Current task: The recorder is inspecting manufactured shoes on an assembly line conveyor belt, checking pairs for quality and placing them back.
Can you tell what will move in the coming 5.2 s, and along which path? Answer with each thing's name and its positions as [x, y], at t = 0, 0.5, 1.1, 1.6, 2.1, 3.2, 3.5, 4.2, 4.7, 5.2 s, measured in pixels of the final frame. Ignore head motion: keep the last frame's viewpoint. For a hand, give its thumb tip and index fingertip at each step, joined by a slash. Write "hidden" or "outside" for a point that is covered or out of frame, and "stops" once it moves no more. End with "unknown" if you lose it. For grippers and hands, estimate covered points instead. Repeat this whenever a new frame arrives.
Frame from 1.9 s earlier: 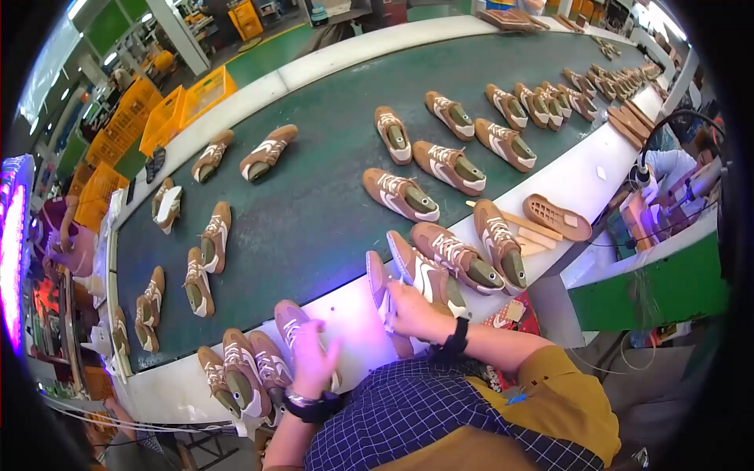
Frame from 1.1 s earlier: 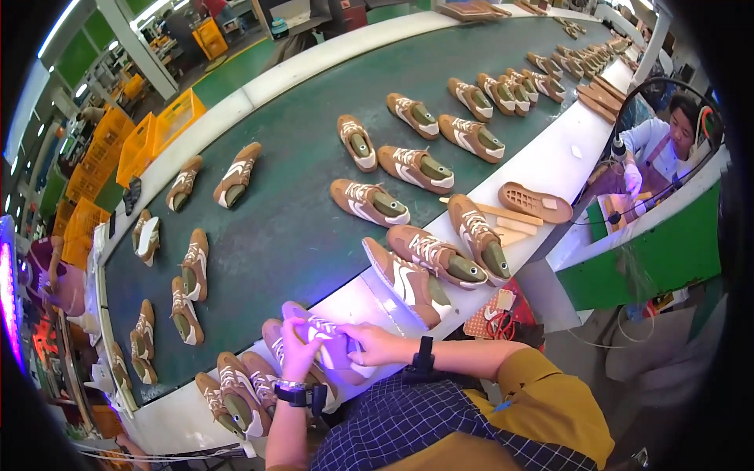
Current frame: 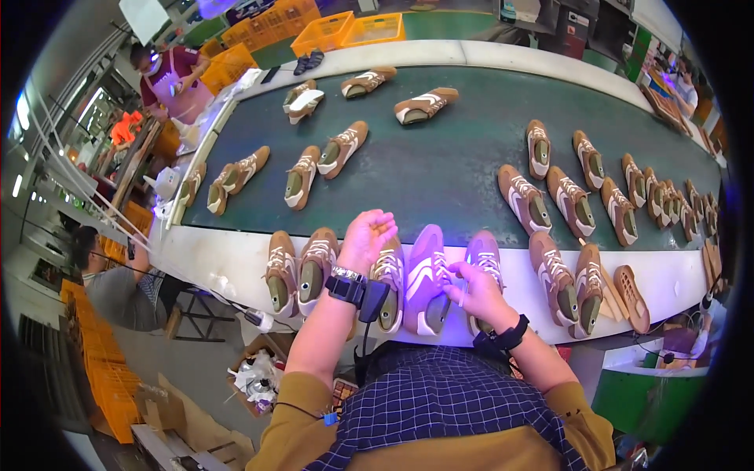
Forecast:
brown sneaker with white laces: [426, 280] [426, 280] [426, 280] [417, 276] [445, 301] stops
brown sneaker with white laces: [483, 278] [481, 286] [481, 286] [469, 274] [492, 251] stops
brown sneaker with white laces: [524, 200] [524, 200] [524, 200] [524, 200] [511, 200] [459, 221] [466, 240] [430, 282] [454, 277] [433, 253]
brown sneaker with white laces: [537, 148] [537, 148] [537, 148] [537, 148] [537, 148] [528, 159] [524, 224] [502, 261] [509, 283] [541, 253]
left hand: [380, 216]/[380, 213] [405, 236]/[406, 235] [435, 281]/[430, 264] [438, 289]/[425, 248] [457, 249]/[454, 231] [444, 213]/[464, 217] [448, 241]/[481, 251] [404, 286]/[443, 275] [432, 290]/[454, 267] [411, 253]/[422, 232]
right hand: [446, 287]/[450, 269] [509, 228]/[509, 227] [494, 280]/[508, 270] [455, 308]/[469, 282] [517, 219]/[522, 210] [540, 169]/[528, 164] [554, 261]/[530, 232] [522, 319]/[519, 272] [529, 309]/[501, 272] [561, 258]/[548, 235]

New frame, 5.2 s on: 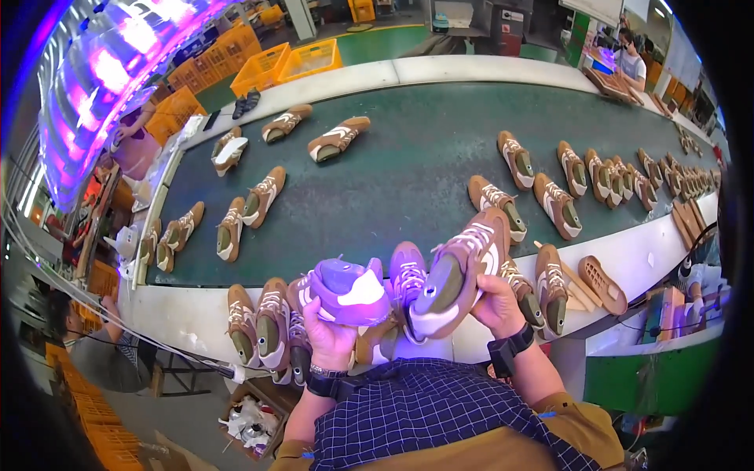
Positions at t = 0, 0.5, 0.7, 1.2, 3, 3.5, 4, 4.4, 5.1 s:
brown sneaker with white laces: [343, 293] [345, 291] [348, 292] [350, 295] [304, 206] stops
brown sneaker with white laces: [459, 274] [454, 270] [455, 271] [456, 274] [406, 120] [421, 116] stops
brown sneaker with white laces: [496, 204] [496, 204] [496, 204] [496, 204] [496, 204] [488, 208] [394, 241] [395, 258] [407, 293]
brown sneaker with white laces: [515, 159] [515, 159] [515, 159] [515, 159] [515, 159] [515, 159] [513, 153] [507, 173] [466, 277]
left hand: [317, 297]/[330, 274] [321, 297]/[332, 277] [324, 298]/[335, 277] [330, 299]/[340, 279] [350, 266]/[360, 264] [406, 260]/[413, 256] [383, 242]/[402, 240] [374, 263]/[409, 264] [389, 309]/[419, 298]
right hand: [478, 278]/[464, 255] [469, 266]/[459, 254] [470, 267]/[460, 255] [473, 269]/[462, 260] [435, 132]/[429, 137] [493, 218]/[497, 211] [505, 164]/[516, 153] [511, 177]/[510, 175] [503, 310]/[476, 272]

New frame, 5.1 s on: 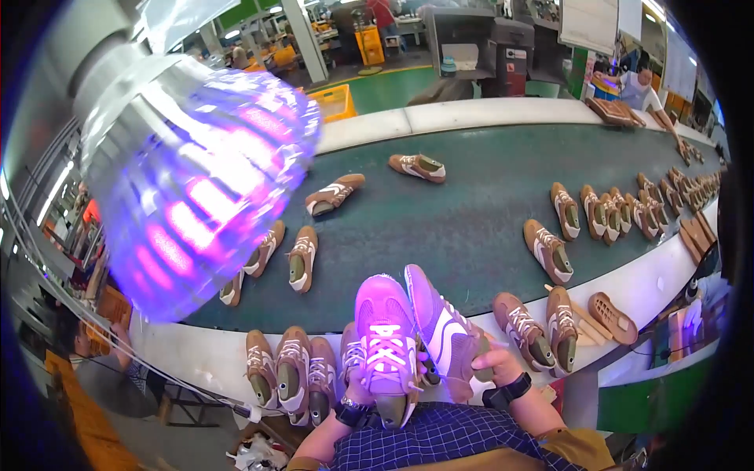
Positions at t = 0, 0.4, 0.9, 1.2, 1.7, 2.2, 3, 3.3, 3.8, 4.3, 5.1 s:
brown sneaker with white laces: [388, 346] [385, 356] [389, 354] [395, 352] [449, 363] [426, 377] [412, 383] [409, 372] [416, 380] [416, 385] [438, 368]
brown sneaker with white laces: [444, 332] [439, 339] [443, 333] [471, 332] [498, 335] stops
left hand: [370, 361]/[401, 350] [367, 374]/[385, 357] [376, 367]/[393, 347] [381, 369]/[403, 342] [420, 368]/[442, 346] [424, 365]/[413, 342] [406, 367]/[392, 355] [403, 362]/[389, 346] [412, 372]/[401, 356] [406, 374]/[398, 358] [398, 378]/[407, 355]
right hand: [478, 363]/[455, 327] [467, 375]/[453, 331] [466, 373]/[460, 328] [480, 360]/[490, 334] [473, 309]/[437, 307] [433, 314]/[406, 320] [408, 333]/[386, 343] [408, 318]/[385, 326] [416, 331]/[391, 337] [415, 350]/[392, 343] [442, 340]/[423, 323]

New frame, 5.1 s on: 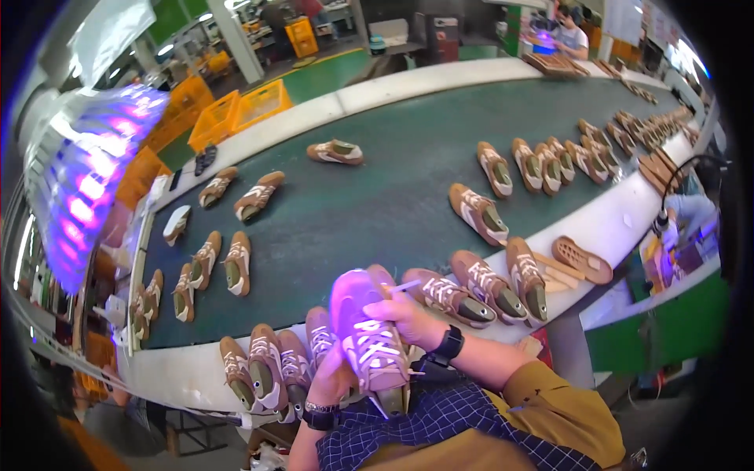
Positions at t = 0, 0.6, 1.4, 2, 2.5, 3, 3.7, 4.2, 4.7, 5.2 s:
brown sneaker with white laces: [370, 339] [339, 344] [355, 331] [347, 332] [343, 329] [336, 322] hidden hidden [345, 322] [348, 324]
brown sneaker with white laces: [448, 297] [443, 295] [446, 301] [389, 308] [426, 291] [429, 286] stops
left hand: [339, 356]/[345, 332] [317, 352]/[354, 337] [331, 341]/[365, 321] [355, 341]/[360, 325] [312, 335]/[337, 314] [309, 327]/[322, 308] unknown
right hand: [366, 309]/[346, 295] [455, 311]/[460, 290] [449, 321]/[462, 297] [418, 320]/[396, 303] [441, 301]/[416, 279] [441, 277]/[429, 266] [440, 279]/[427, 271] stops

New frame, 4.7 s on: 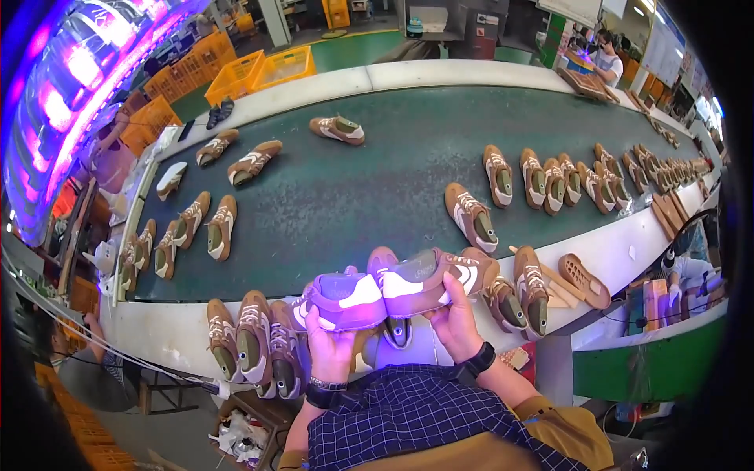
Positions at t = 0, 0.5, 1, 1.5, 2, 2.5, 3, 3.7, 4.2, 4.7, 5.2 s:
brown sneaker with white laces: [365, 346] [365, 346] [365, 346] [365, 346] [365, 346] [365, 346] [360, 317] [368, 319] [343, 308] [340, 303] [343, 301]
brown sneaker with white laces: [339, 301] [343, 303] [333, 304] [344, 309] [303, 338] [298, 331] [309, 344] stops
brown sneaker with white laces: [435, 281] [439, 282] [446, 278] [438, 286] [456, 305] [455, 313] [460, 308] [460, 296] [460, 275] stops
left hand: [311, 303]/[328, 286] [315, 306]/[330, 290] [315, 307]/[327, 293] [320, 306]/[337, 289] [284, 333]/[317, 328] [290, 350]/[287, 349] [371, 315]/[349, 302] [375, 324]/[368, 313] [318, 311]/[324, 285] [317, 309]/[324, 289] [321, 306]/[330, 289]
right hand: [450, 276]/[437, 267] [450, 277]/[439, 268] [452, 277]/[445, 267] [456, 277]/[441, 269] [477, 289]/[451, 293] [470, 302]/[450, 303] [473, 300]/[453, 300] [477, 287]/[455, 285] [480, 273]/[459, 258] [471, 272]/[451, 261] [472, 273]/[452, 259]

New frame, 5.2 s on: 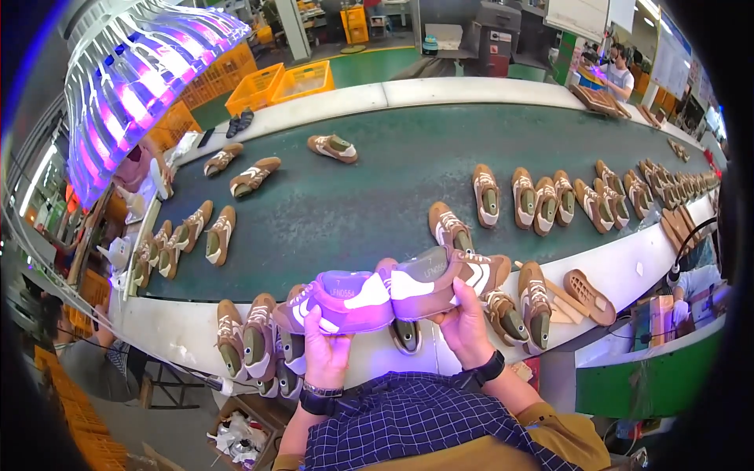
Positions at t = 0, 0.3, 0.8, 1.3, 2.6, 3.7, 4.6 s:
brown sneaker with white laces: [337, 303] [339, 302] [341, 300] [334, 301] [360, 332] [360, 332] hidden
brown sneaker with white laces: [448, 283] [449, 283] [454, 281] [457, 282] [434, 311] [403, 311] [441, 288]
brown sneaker with white laces: [230, 338] [230, 338] [230, 338] [230, 338] [233, 341] [253, 342] [364, 298]
left hand: [315, 306]/[325, 291] [317, 304]/[327, 291] [322, 302]/[331, 288] [323, 303]/[324, 287] [214, 347]/[217, 346] [241, 389]/[251, 336] [350, 311]/[354, 284]
right hand: [459, 281]/[443, 268] [460, 280]/[445, 269] [462, 284]/[449, 274] [464, 285]/[449, 276] [452, 299]/[431, 290] [430, 310]/[394, 310] [461, 286]/[439, 276]

